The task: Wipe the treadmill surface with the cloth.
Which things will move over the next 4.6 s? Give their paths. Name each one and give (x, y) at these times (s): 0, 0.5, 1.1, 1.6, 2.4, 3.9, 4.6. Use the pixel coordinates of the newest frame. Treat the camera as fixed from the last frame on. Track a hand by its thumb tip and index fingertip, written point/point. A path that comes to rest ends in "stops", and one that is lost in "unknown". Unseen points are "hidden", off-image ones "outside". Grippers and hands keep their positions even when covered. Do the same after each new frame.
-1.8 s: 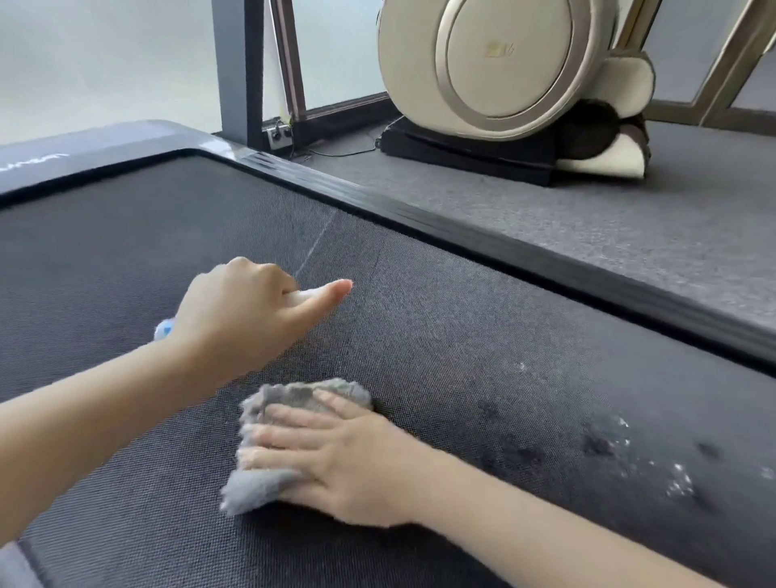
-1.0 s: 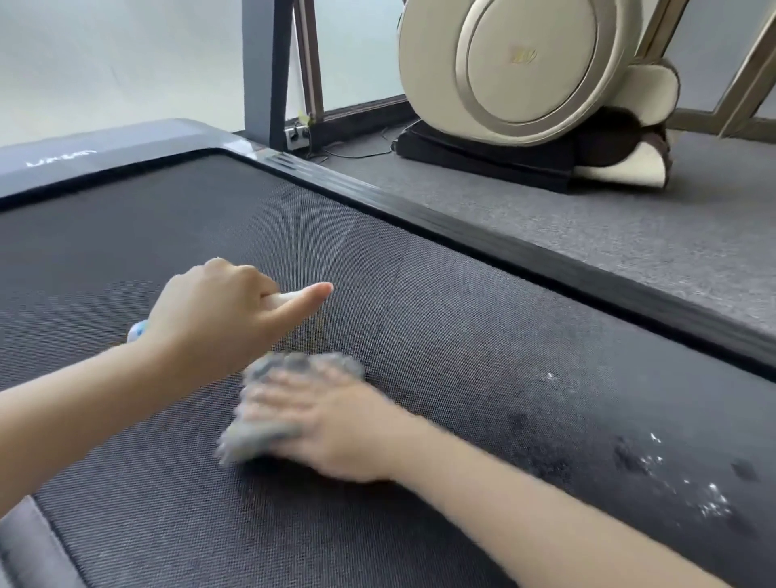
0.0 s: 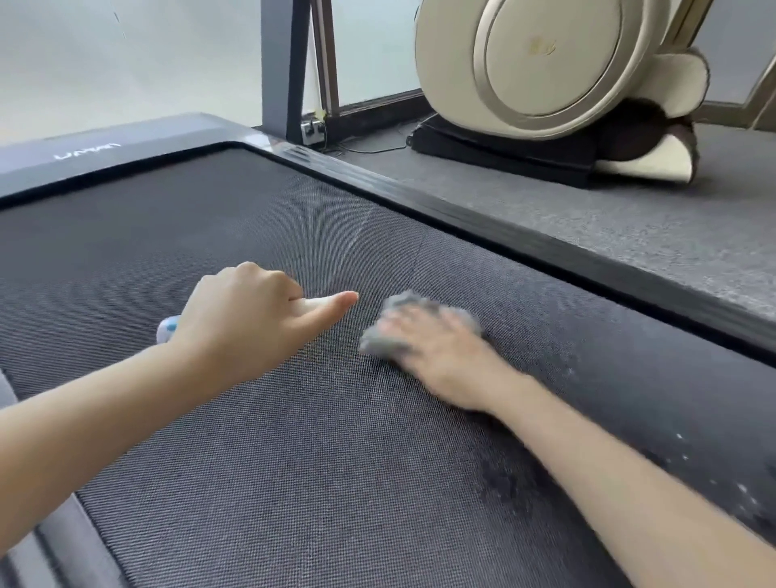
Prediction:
gray cleaning cloth: (416, 323) (450, 281) (550, 303) (352, 391) (345, 503) outside outside
blue and white spray bottle: (242, 318) (226, 325) (221, 320) (244, 326) (138, 380) outside outside
left hand: (356, 297)/(266, 331) (339, 303)/(246, 335) (330, 301)/(244, 332) (363, 306)/(269, 343) (295, 350)/(187, 392) outside outside
right hand: (387, 349)/(365, 341) (411, 284)/(416, 266) (511, 307)/(510, 285) (319, 441)/(300, 403) (304, 565)/(292, 487) outside outside

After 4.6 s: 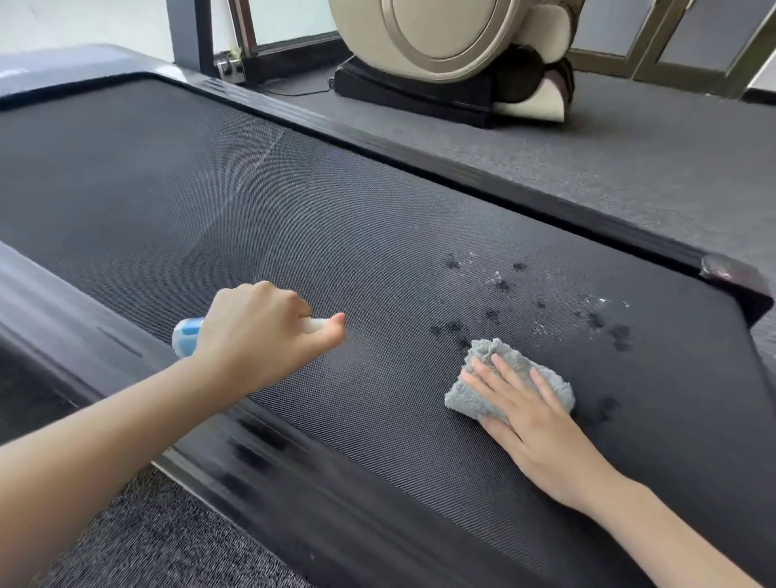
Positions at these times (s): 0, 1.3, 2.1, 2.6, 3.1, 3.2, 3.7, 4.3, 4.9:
gray cleaning cloth: (507, 382) (510, 383) hidden hidden hidden hidden (436, 400) (494, 241) (486, 264)
blue and white spray bottle: (252, 331) (381, 245) hidden hidden hidden hidden (421, 226) (324, 222) (325, 230)
left hand: (342, 321)/(275, 343) (451, 226)/(401, 253) unknown

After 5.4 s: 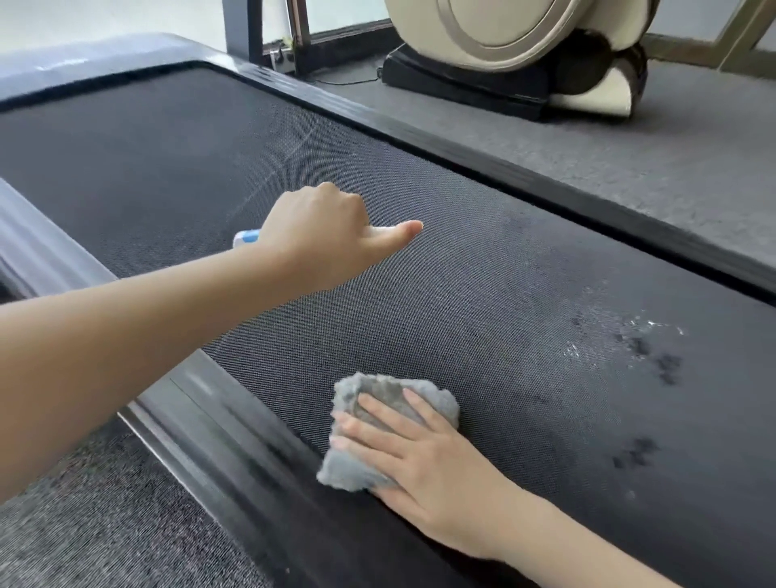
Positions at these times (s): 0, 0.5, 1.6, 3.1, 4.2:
gray cleaning cloth: (383, 427) (485, 287) (605, 252) (468, 215) (455, 235)
blue and white spray bottle: (313, 236) (297, 234) (315, 209) (325, 209) (350, 211)
left hand: (422, 223)/(334, 246) (406, 217)/(318, 246) (398, 193)/(330, 222) (408, 191)/(338, 219) (432, 195)/(367, 225)
right hand: (368, 476)/(335, 428) (443, 289)/(443, 279) (582, 247)/(591, 238) (449, 222)/(448, 202) (432, 246)/(429, 220)

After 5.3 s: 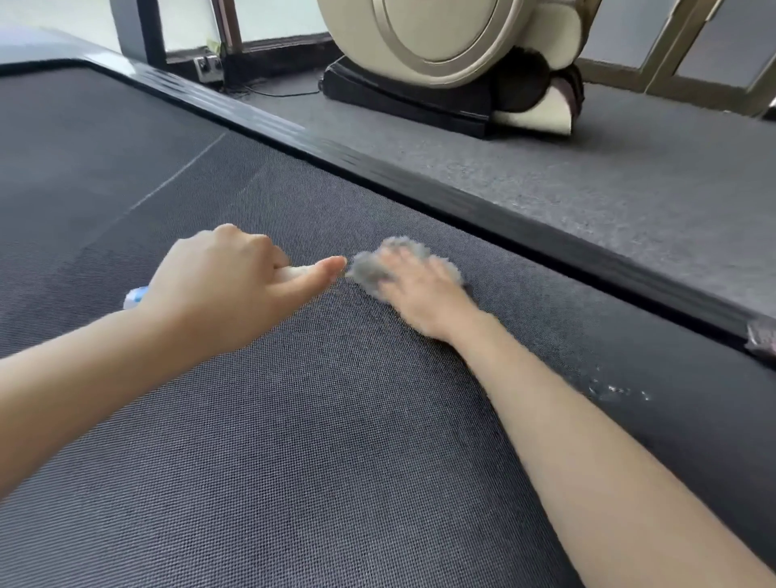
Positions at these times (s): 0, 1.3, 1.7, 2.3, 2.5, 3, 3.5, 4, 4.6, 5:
gray cleaning cloth: (403, 267) (442, 384) (481, 347) outside (463, 417) (368, 417) outside outside outside outside
blue and white spray bottle: (221, 286) (163, 312) (146, 326) (123, 352) (83, 353) (25, 350) (197, 417) outside outside outside
left hand: (347, 265)/(247, 303) (328, 294)/(207, 331) (325, 306)/(195, 341) (313, 325)/(180, 365) (279, 315)/(138, 365) (279, 311)/(105, 366) (413, 413)/(249, 427) outside unknown
right hand: (371, 274)/(374, 249) (398, 397)/(403, 372) (440, 357)/(444, 321) outside (431, 441)/(424, 380) (330, 456)/(325, 394) outside outside outside outside

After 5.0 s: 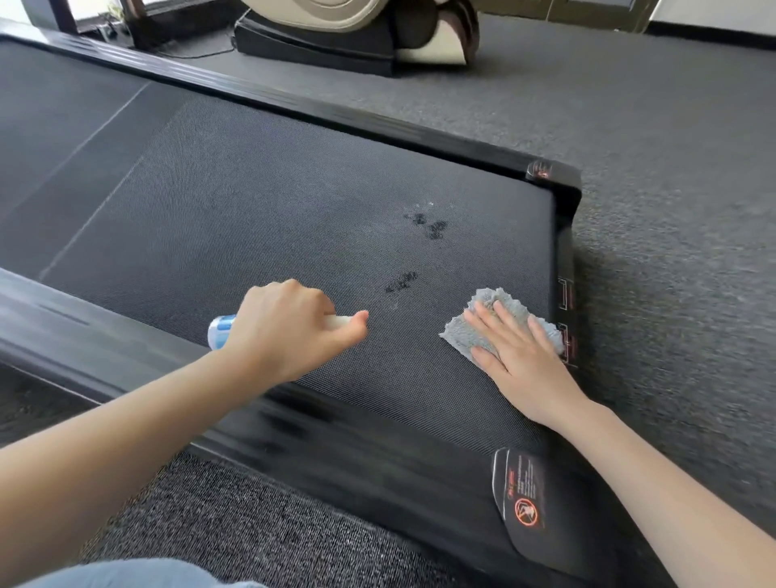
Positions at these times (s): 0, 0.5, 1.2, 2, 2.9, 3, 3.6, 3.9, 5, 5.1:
gray cleaning cloth: (500, 326) (500, 329) (500, 326) (503, 327) hidden hidden (501, 326) (521, 312) (448, 261) (390, 295)
blue and white spray bottle: (283, 327) (329, 304) (350, 240) (382, 191) hidden hidden (428, 219) (379, 261) (325, 269) (316, 266)
left hand: (369, 321)/(302, 337) (408, 293)/(345, 311) (419, 223)/(366, 245) (436, 170)/(400, 196) unknown

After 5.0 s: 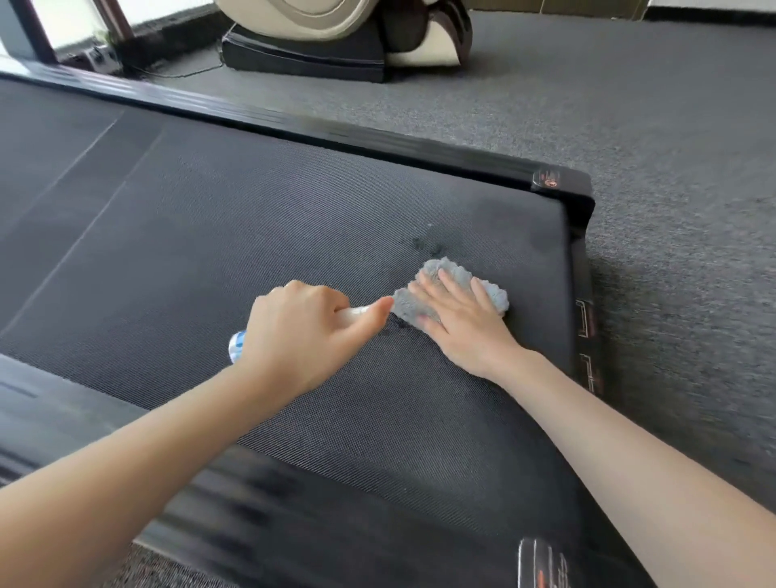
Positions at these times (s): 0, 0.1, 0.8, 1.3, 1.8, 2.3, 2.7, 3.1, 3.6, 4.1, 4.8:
gray cleaning cloth: (449, 293) (384, 339) (308, 398) (457, 233) (298, 348) (389, 224) (366, 291) (377, 231) (355, 281) (361, 281) (299, 342)
blue and white spray bottle: (301, 331) (290, 328) (191, 300) (208, 269) (222, 250) (207, 242) (227, 243) (204, 246) (226, 241) (201, 265) (218, 263)
left hand: (388, 301)/(314, 335) (378, 302)/(306, 340) (286, 255)/(214, 303) (290, 231)/(225, 274) (302, 214)/(237, 258) (290, 207)/(221, 250) (307, 211)/(243, 252) (289, 213)/(220, 253) (311, 207)/(239, 247) (291, 234)/(218, 272) (300, 230)/(231, 268)
right hand: (416, 315)/(410, 280) (359, 377)/(341, 335) (297, 446)/(267, 409) (430, 239)/(433, 219) (284, 390)/(256, 361) (362, 237)/(359, 213) (352, 314)/(334, 282) (352, 248)/(349, 224) (333, 304)/(322, 267) (341, 307)/(326, 270) (281, 382)/(258, 351)

